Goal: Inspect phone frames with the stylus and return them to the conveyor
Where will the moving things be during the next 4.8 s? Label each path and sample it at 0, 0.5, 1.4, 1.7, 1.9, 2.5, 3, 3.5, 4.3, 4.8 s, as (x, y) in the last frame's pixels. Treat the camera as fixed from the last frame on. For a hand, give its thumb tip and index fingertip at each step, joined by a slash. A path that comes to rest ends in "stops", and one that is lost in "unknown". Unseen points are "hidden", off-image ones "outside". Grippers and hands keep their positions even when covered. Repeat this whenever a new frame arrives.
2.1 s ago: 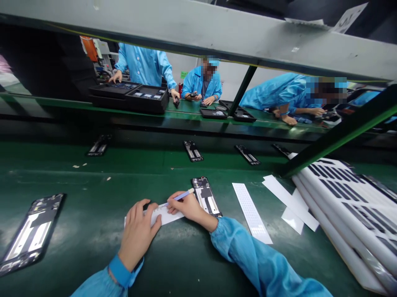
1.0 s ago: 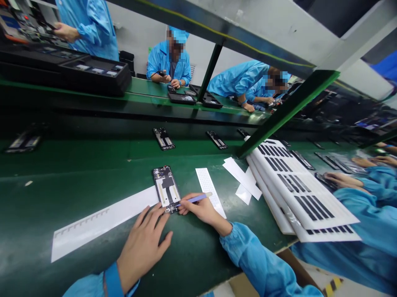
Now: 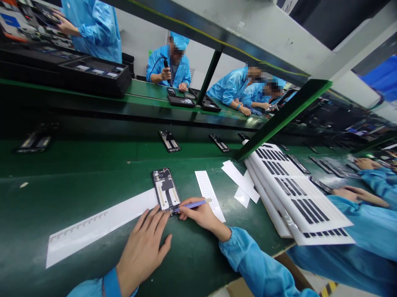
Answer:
purple stylus: (194, 205) (192, 206) (172, 201) (173, 184) (164, 145) (189, 144) (181, 144) (181, 140) (238, 198) (240, 193)
black phone frame: (166, 191) (166, 191) (164, 185) (168, 174) (165, 141) (168, 140) stops
black phone frame: (169, 140) (169, 140) (169, 140) (169, 140) (169, 140) (169, 140) (177, 142) (180, 140) (164, 204) (164, 198)
left hand: (168, 234)/(170, 213) (168, 234)/(170, 216) (162, 234)/(166, 216) (160, 235)/(167, 220) (156, 231)/(167, 216) (155, 233)/(167, 217) (154, 231)/(167, 217) (158, 223)/(166, 217) (156, 233)/(167, 215) (215, 223)/(217, 209)
right hand: (179, 208)/(179, 208) (179, 209)/(177, 210) (162, 206)/(169, 194) (169, 191)/(170, 176) (162, 151)/(167, 139) (183, 146)/(190, 141) (174, 145)/(184, 141) (177, 141)/(186, 137) (229, 184)/(215, 184) (231, 191)/(228, 193)

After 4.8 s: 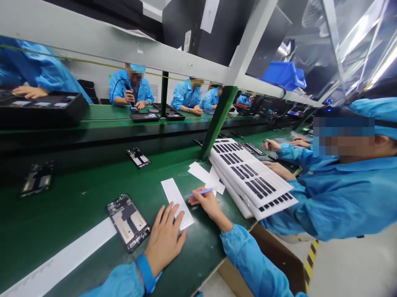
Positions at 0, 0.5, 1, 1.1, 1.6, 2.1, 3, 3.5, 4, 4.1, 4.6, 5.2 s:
purple stylus: (202, 192) (200, 204) (199, 204) (199, 204) (200, 204) (181, 196) (133, 197) (82, 231) (81, 235) (82, 235) (82, 232) (159, 220)
left hand: (183, 229)/(184, 215) (185, 233)/(185, 219) (186, 232)/(186, 219) (186, 232)/(186, 219) (185, 232)/(185, 219) (143, 242)/(146, 229) (119, 229)/(117, 214) (26, 281)/(36, 266) (32, 272)/(36, 254) (32, 272)/(36, 254) (28, 272)/(33, 255) (125, 268)/(133, 250)
right hand: (192, 193)/(194, 196) (189, 205)/(190, 209) (189, 206)/(190, 210) (189, 206)/(189, 210) (190, 206)/(189, 208) (167, 199)/(168, 200) (118, 202)/(124, 204) (51, 251)/(69, 248) (51, 254)/(68, 251) (49, 257)/(66, 252) (48, 253)/(66, 247) (145, 231)/(148, 231)

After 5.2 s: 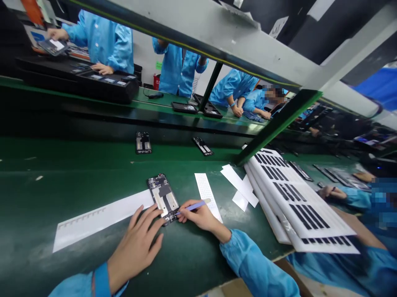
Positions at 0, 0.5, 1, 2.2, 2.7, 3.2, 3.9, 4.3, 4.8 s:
purple stylus: (194, 207) (194, 208) (193, 209) (173, 197) (179, 145) (167, 162) (236, 203) (232, 209) (234, 209)
black phone frame: (164, 198) (164, 198) (164, 198) (167, 189) (190, 141) (194, 138) stops
black phone frame: (143, 143) (143, 143) (143, 143) (143, 143) (143, 143) (154, 159) (157, 198) (158, 201) (158, 201)
left hand: (159, 235)/(167, 223) (160, 236)/(171, 218) (160, 235)/(172, 219) (153, 232)/(158, 222) (150, 232)/(162, 218) (148, 227)/(157, 216) (185, 234)/(188, 218) (215, 231)/(215, 215) (215, 231)/(216, 215)
right hand: (181, 211)/(180, 212) (181, 212)/(179, 213) (180, 214)/(179, 211) (165, 205)/(171, 191) (170, 145)/(180, 143) (160, 168)/(169, 160) (232, 197)/(222, 201) (223, 203)/(219, 209) (223, 204)/(220, 210)

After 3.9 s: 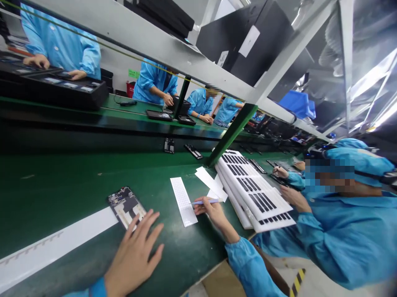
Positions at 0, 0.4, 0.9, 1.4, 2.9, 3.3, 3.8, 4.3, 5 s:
purple stylus: (207, 201) (204, 208) (206, 208) (206, 209) (140, 191) (146, 182) (97, 217) (91, 220) (95, 217)
left hand: (160, 242)/(163, 225) (190, 233)/(190, 216) (190, 232)/(191, 217) (190, 232)/(191, 217) (122, 223)/(116, 203) (122, 227)/(117, 206) (40, 251)/(47, 232) (44, 251)/(52, 232) (43, 250)/(52, 231)
right hand: (203, 196)/(196, 202) (196, 203)/(194, 210) (197, 204)/(195, 211) (196, 205)/(194, 211) (125, 196)/(127, 199) (128, 184)/(131, 190) (66, 230)/(75, 228) stops

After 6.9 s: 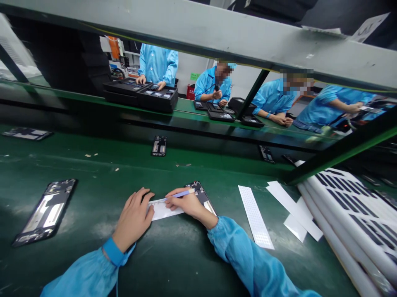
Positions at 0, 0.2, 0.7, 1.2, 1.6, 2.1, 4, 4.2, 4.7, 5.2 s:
purple stylus: (180, 195) (195, 193) (231, 211) (235, 211) (235, 211) (234, 212) (223, 179) (223, 155) (190, 150) (217, 205)
black phone frame: (202, 200) (202, 200) (202, 200) (202, 200) (202, 200) (202, 200) (214, 172) (220, 153) (232, 153) (232, 153)
black phone frame: (159, 145) (159, 145) (159, 145) (159, 145) (159, 145) (159, 145) (159, 145) (159, 145) (188, 149) (195, 193)
left hand: (151, 206)/(155, 196) (151, 205)/(154, 195) (200, 237)/(208, 229) (201, 240)/(210, 231) (202, 239)/(214, 227) (201, 238)/(215, 227) (203, 250)/(210, 254) (206, 244)/(210, 249) (209, 244)/(207, 246) (203, 243)/(213, 233)
right hand: (165, 200)/(166, 198) (180, 196)/(179, 195) (223, 219)/(217, 218) (227, 223)/(219, 218) (226, 224)/(219, 218) (226, 224)/(219, 217) (215, 182)/(220, 173) (217, 155)/(223, 152) (181, 152)/(191, 148) (211, 199)/(215, 193)

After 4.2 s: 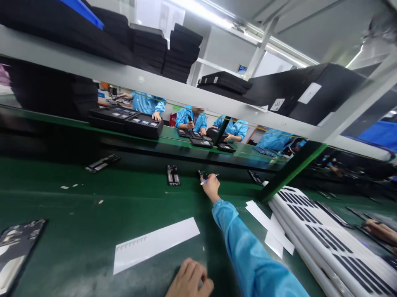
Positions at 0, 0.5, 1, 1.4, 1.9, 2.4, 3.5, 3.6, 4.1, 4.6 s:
purple stylus: (208, 180) (178, 176) (208, 231) (273, 246) (270, 252) (275, 253) (272, 246) (255, 232) (200, 203) (198, 205)
black phone frame: (205, 177) (215, 177) stops
black phone frame: (173, 174) (176, 174) (193, 222) (192, 224) (192, 224) (192, 224) (192, 224) (193, 222) (192, 228) (192, 228)
left hand: (202, 279)/(206, 286) (204, 280)/(203, 283) (199, 279)/(207, 264) (238, 279)/(249, 263) (248, 274)/(253, 257) (247, 274)/(252, 257) (239, 274)/(245, 261) (213, 257)/(218, 245) (186, 232)/(181, 214) (185, 231)/(183, 210)
right hand: (203, 180)/(208, 177) (171, 179)/(179, 174) (203, 226)/(206, 219) (265, 238)/(255, 242) (257, 245)/(255, 251) (259, 246)/(255, 251) (257, 237)/(252, 240) (242, 228)/(237, 230) (188, 205)/(188, 207) (187, 207)/(188, 209)

